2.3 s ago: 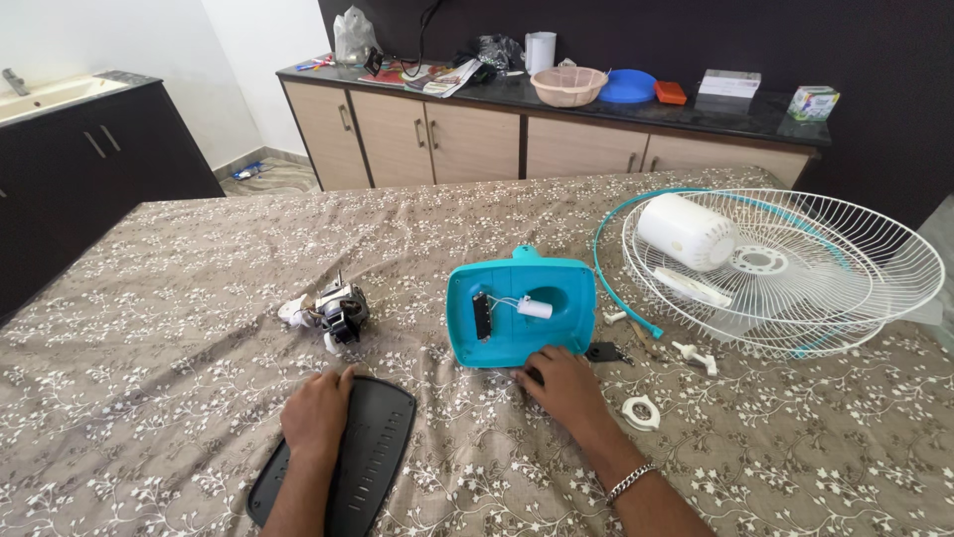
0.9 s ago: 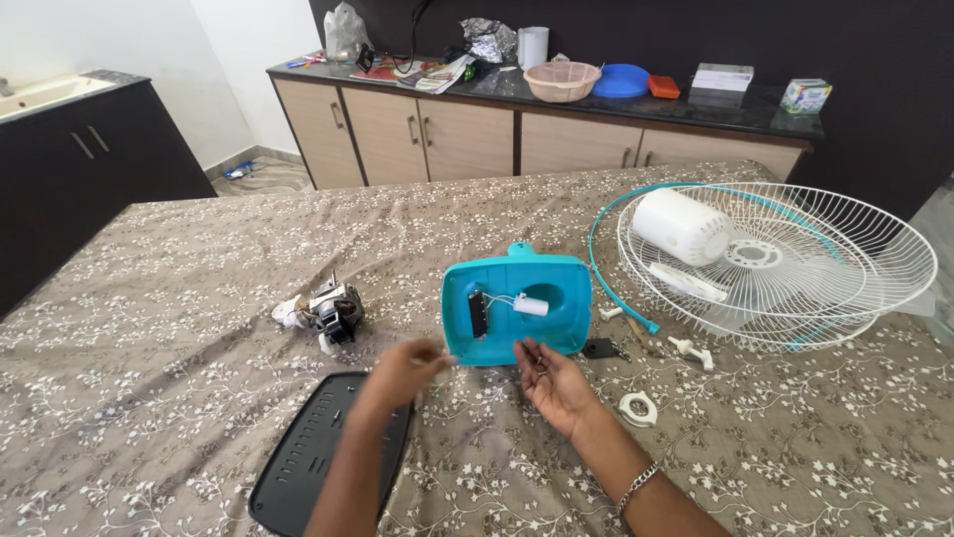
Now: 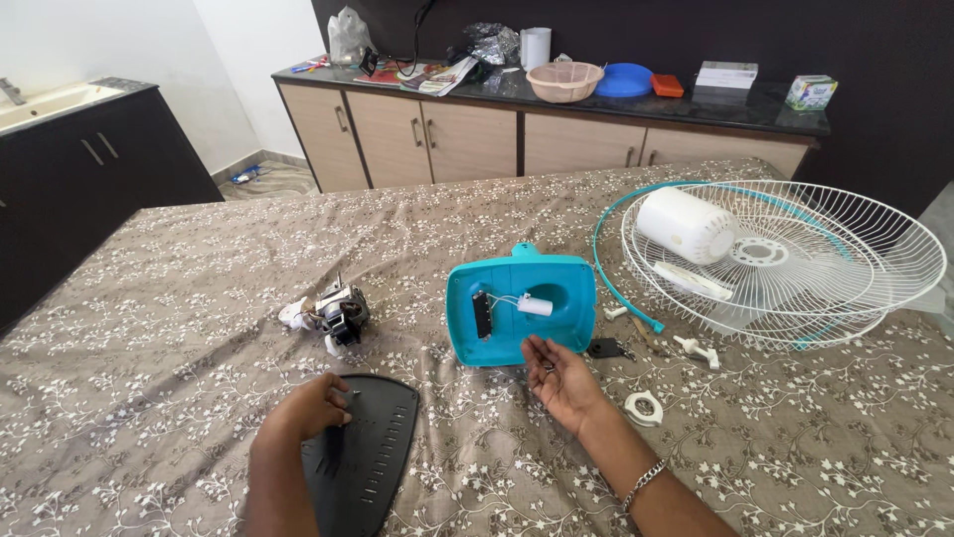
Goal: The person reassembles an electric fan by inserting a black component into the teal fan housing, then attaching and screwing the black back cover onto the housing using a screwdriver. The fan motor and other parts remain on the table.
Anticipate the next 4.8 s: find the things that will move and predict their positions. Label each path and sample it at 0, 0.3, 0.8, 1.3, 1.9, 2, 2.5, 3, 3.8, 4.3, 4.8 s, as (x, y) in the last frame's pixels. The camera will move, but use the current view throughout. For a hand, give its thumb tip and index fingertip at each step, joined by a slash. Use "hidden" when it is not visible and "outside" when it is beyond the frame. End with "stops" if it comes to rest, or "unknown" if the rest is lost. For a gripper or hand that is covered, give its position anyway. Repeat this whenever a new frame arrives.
green-handled screwdriver: (588, 397) (588, 397) (588, 397) (588, 397) (588, 397) (588, 397) (588, 397) (588, 397) (588, 397) (588, 397) (555, 380)
left hand: (345, 419)/(345, 391) (340, 424)/(344, 392) (365, 391)/(360, 357) (525, 380)/(523, 361) (374, 399)/(357, 380) (369, 402)/(360, 388) (419, 363)/(417, 353) (563, 349)/(556, 334) (627, 364)/(623, 355) (584, 375)/(580, 362) (416, 366)/(399, 358)
right hand: (550, 342)/(533, 342) (549, 342)/(531, 342) (543, 342)/(523, 344) (524, 352)/(509, 364) (541, 346)/(544, 364) (542, 343)/(545, 362) (544, 340)/(532, 352) (568, 337)/(563, 346) (637, 361)/(645, 364) (617, 363)/(630, 356) (538, 391)/(551, 371)

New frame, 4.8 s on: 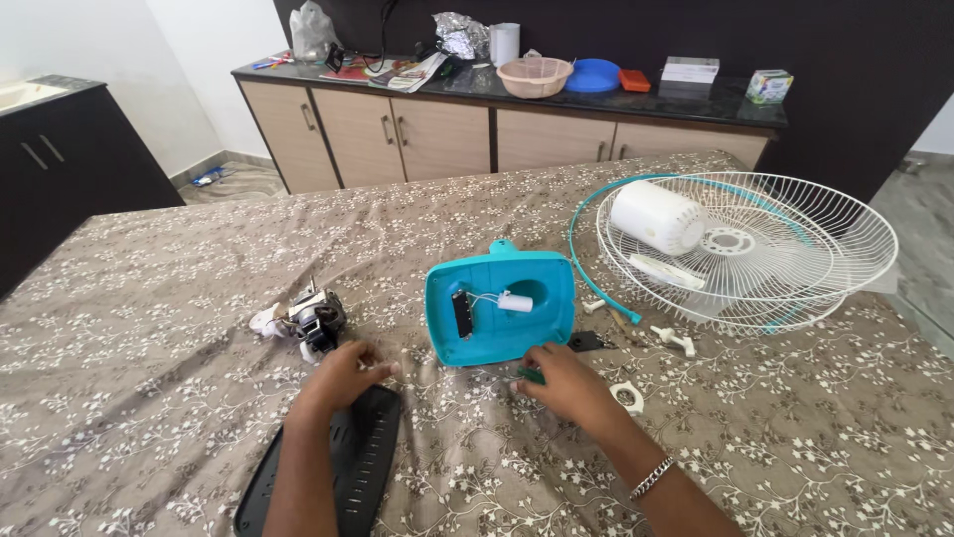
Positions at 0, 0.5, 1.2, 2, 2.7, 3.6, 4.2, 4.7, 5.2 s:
black vented base cover: (343, 462) (350, 459) (349, 410) (422, 367) (510, 327) (525, 293) (505, 313) stops
teal fan housing: (501, 306) (501, 306) (501, 306) (501, 306) (501, 306) (501, 306) (501, 306) (501, 306) (507, 257)
green-handled screwdriver: (534, 376) (549, 362) (648, 345) (653, 376) stops
left hand: (393, 370)/(375, 362) (391, 355)/(372, 372) (310, 271)/(333, 312) (312, 302)/(339, 314) (440, 319)/(429, 303) (450, 313)/(449, 289) (432, 312)/(426, 298) (438, 306)/(427, 292) (429, 307)/(436, 296)
right hand: (517, 387)/(529, 367) (549, 378)/(547, 352) (629, 354)/(636, 343) (505, 361)/(500, 347) (568, 307)/(577, 272) (571, 309)/(581, 293) (575, 317)/(577, 309) (578, 314)/(580, 307) (574, 303)/(576, 291)

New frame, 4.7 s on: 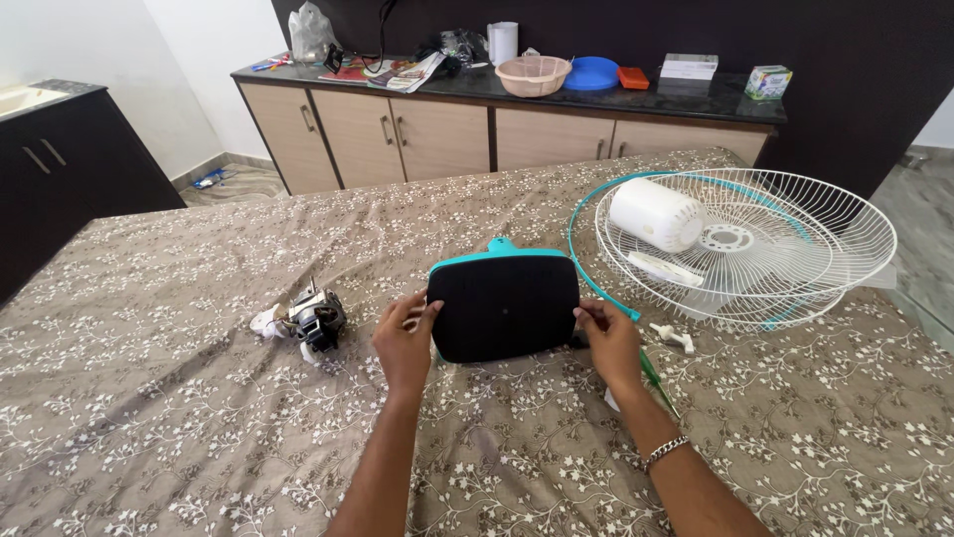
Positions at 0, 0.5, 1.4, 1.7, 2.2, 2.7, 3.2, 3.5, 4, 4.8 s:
small silver screw: hidden hidden hidden hidden hidden hidden (562, 286) (561, 274) (564, 271) (557, 265)
left hand: (437, 305)/(427, 291) (428, 305)/(436, 295) (464, 321)/(427, 304) (462, 319)/(432, 299) (465, 329)/(435, 306) (465, 330)/(434, 309) (460, 327)/(430, 308) stops
right hand: (578, 312)/(580, 306) (574, 301)/(576, 289) (562, 310)/(569, 292) (585, 321)/(590, 323) (626, 360)/(624, 354) (598, 325)/(597, 327) (562, 292)/(562, 285) (562, 282)/(560, 278) (564, 277)/(564, 273) (637, 368)/(654, 356)

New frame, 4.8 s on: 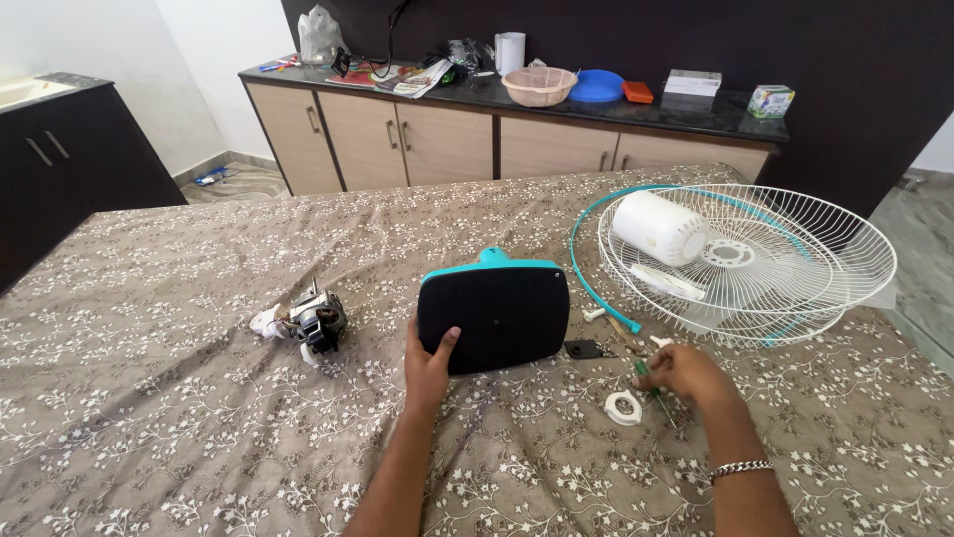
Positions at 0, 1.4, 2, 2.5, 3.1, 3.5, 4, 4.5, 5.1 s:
black vented base cover: (493, 321) (487, 321) (486, 331) (485, 339) (485, 341) (485, 339) (486, 336) (486, 334) (491, 328)
green-handled screwdriver: (650, 383) (579, 309) (589, 319) (588, 322) (587, 329) (584, 329) (574, 316) (561, 300) (565, 290)
small silver screw: (558, 274) (549, 279) (553, 291) (552, 296) (554, 302) (553, 300) (550, 290) (549, 286) (554, 282)
left hand: (455, 329)/(429, 309) (420, 321)/(423, 306) (410, 322)/(417, 311) (407, 329)/(410, 316) (400, 333)/(421, 324) (402, 333)/(420, 324) (403, 327)/(421, 325) (405, 328)/(421, 326) (436, 329)/(427, 317)
right hand: (635, 379)/(652, 367) (566, 314)/(572, 301) (572, 320)/(583, 309) (570, 324)/(581, 314) (568, 329)/(582, 321) (564, 330)/(581, 320) (567, 328)/(575, 306) (563, 325)/(568, 307) (561, 321)/(567, 295)

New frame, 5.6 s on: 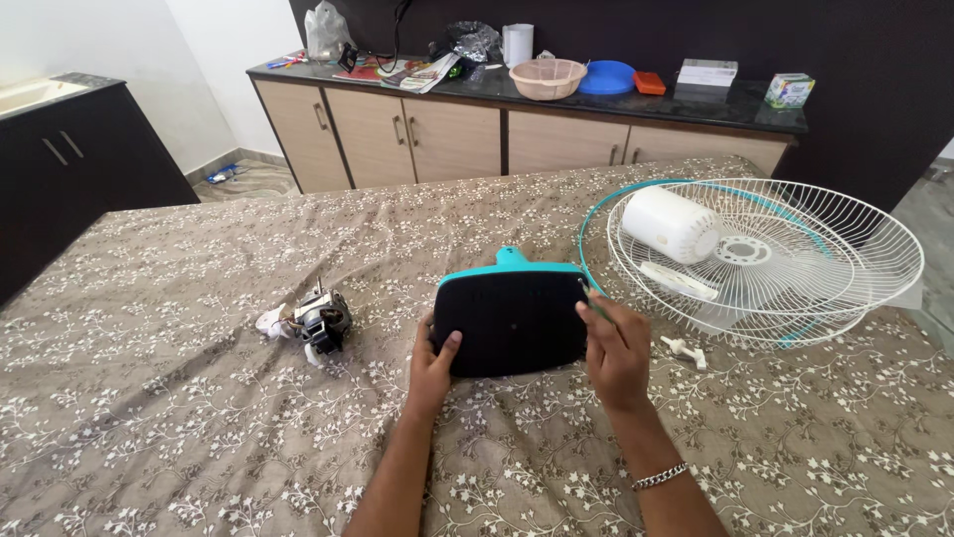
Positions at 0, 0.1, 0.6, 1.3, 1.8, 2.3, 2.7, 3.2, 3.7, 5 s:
green-handled screwdriver: (596, 306) (598, 306) (599, 305) (591, 295) (590, 295) (607, 328) (612, 319) (614, 305) (610, 306) (597, 304)
right hand: (589, 321)/(581, 306) (591, 322)/(588, 302) (594, 320)/(607, 295) (594, 318)/(594, 299) (588, 320)/(587, 308) (588, 327)/(602, 310) (606, 324)/(625, 312) (615, 316)/(623, 297) (608, 321)/(621, 296) (592, 321)/(589, 313)

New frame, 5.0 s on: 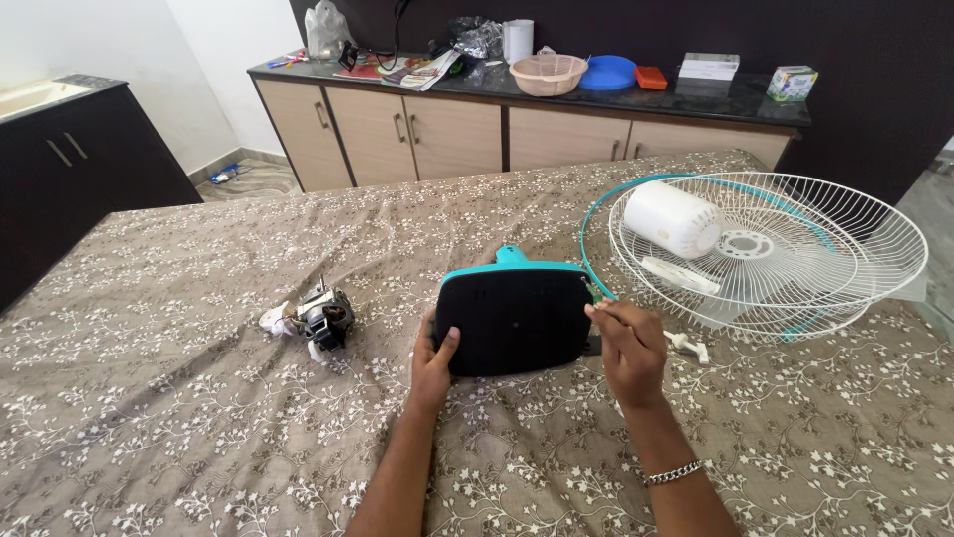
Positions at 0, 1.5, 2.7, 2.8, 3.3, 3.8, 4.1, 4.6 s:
black vented base cover: (514, 324) (496, 321) (481, 309) (472, 307) (482, 299) (481, 299) (467, 300) (512, 292)
teal fan housing: (511, 264) (498, 261) (477, 250) (468, 247) (480, 237) (479, 238) (464, 237) (509, 231)
green-handled screwdriver: (599, 300) (637, 358) (568, 343) (563, 341) (565, 339) (560, 346) (570, 343) (568, 347)
small silver screw: (583, 277) (561, 275) (540, 255) (532, 253) (544, 246) (545, 250) (524, 242) (583, 255)
left hand: (455, 328)/(452, 308) (436, 324)/(433, 310) (443, 322)/(423, 313) (431, 324)/(415, 313) (448, 333)/(453, 322) (489, 332)/(481, 322) (483, 327)/(484, 318) (504, 332)/(508, 323)
right hand: (594, 317)/(591, 309) (623, 376)/(628, 371) (549, 345)/(549, 340) (542, 340)/(540, 338) (544, 337)/(537, 336) (542, 340)/(538, 337) (550, 335)/(548, 330) (547, 344)/(543, 340)

